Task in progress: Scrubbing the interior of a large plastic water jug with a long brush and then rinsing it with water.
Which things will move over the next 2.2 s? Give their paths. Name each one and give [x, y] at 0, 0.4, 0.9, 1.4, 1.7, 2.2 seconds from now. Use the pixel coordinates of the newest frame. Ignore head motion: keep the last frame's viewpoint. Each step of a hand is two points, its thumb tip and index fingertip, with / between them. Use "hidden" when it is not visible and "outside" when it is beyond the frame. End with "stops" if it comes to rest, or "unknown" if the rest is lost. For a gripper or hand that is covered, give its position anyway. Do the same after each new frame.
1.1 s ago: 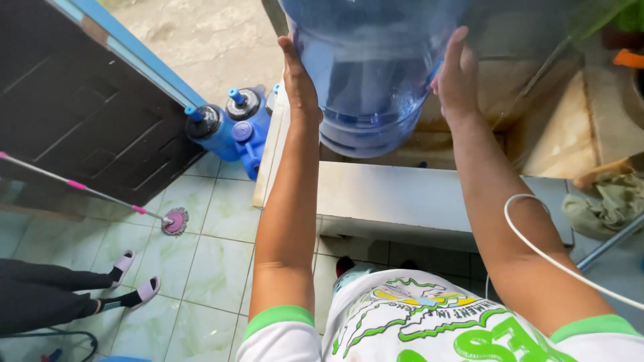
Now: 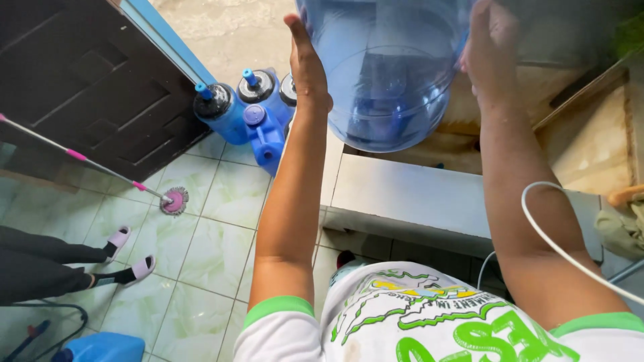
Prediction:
large translucent blue water jug: [384, 62] [382, 40] outside outside outside [392, 19]
left hand: [288, 27]/[303, 9] outside outside outside outside outside
right hand: [484, 13]/[465, 31] [494, 11]/[468, 38] outside outside outside/[459, 7] [439, 29]/[454, 20]

